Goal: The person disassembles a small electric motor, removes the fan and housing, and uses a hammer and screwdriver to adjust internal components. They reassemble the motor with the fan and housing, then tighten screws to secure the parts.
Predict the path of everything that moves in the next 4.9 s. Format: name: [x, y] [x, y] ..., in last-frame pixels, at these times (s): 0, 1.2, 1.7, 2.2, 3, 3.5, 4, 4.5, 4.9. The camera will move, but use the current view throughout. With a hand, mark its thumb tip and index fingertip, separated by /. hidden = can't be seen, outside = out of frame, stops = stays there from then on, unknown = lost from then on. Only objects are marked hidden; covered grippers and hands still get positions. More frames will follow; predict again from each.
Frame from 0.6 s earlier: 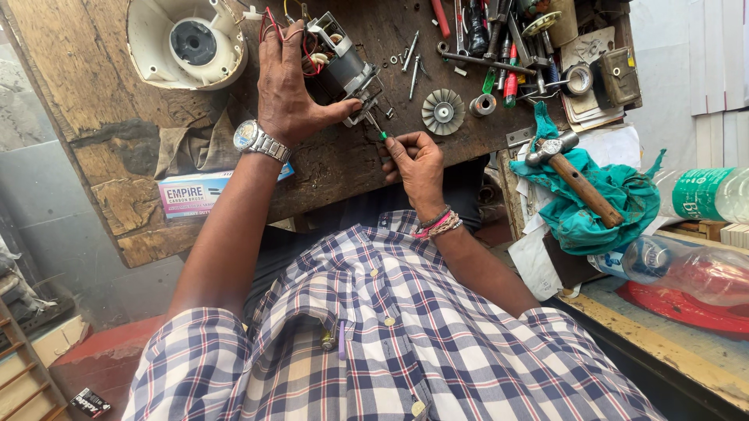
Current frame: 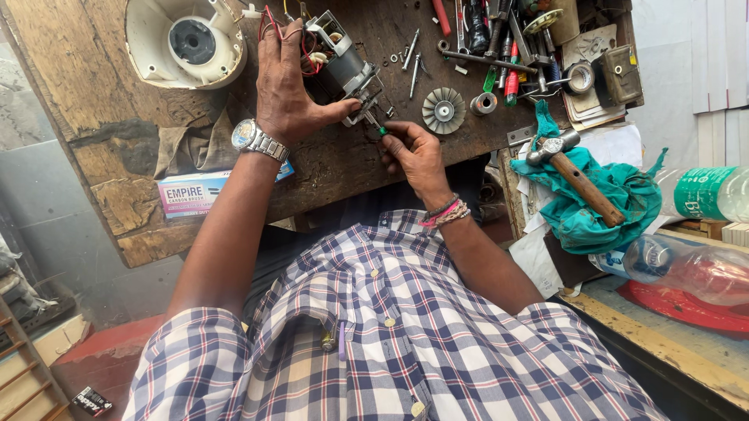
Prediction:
small electric motor with wires: [343, 64] [342, 64] [337, 63] [337, 62] [334, 60] [337, 64] [329, 56] stops
green-handled screwdriver: [380, 129] [373, 128] [372, 129] [371, 129] [369, 130] [370, 131] [391, 149] [353, 142] [366, 147]
left hand: [353, 105]/[296, 19] [333, 92]/[279, 27] [349, 128]/[337, 118] [353, 120]/[342, 115] [359, 117]/[350, 107] [361, 123]/[352, 114] [353, 106]/[346, 99] stops
right hand: [387, 138]/[384, 125] [378, 141]/[373, 120] [372, 144]/[373, 122] [370, 144]/[371, 122] [366, 145]/[369, 123] [369, 145]/[371, 123] [388, 163]/[390, 143] [363, 156]/[362, 138] [404, 70]/[407, 60]

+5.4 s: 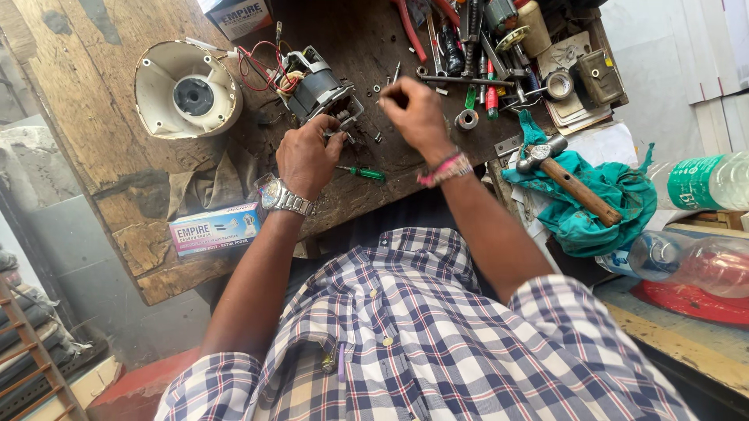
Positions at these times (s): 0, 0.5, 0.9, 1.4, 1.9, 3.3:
green-handled screwdriver: [364, 172] [364, 172] [364, 172] [364, 172] [354, 170] [369, 147]
right hand: [380, 104]/[384, 99] [356, 139]/[353, 131] [353, 133]/[359, 126] [353, 134]/[358, 132] [351, 180]/[360, 165] [371, 151]/[371, 141]

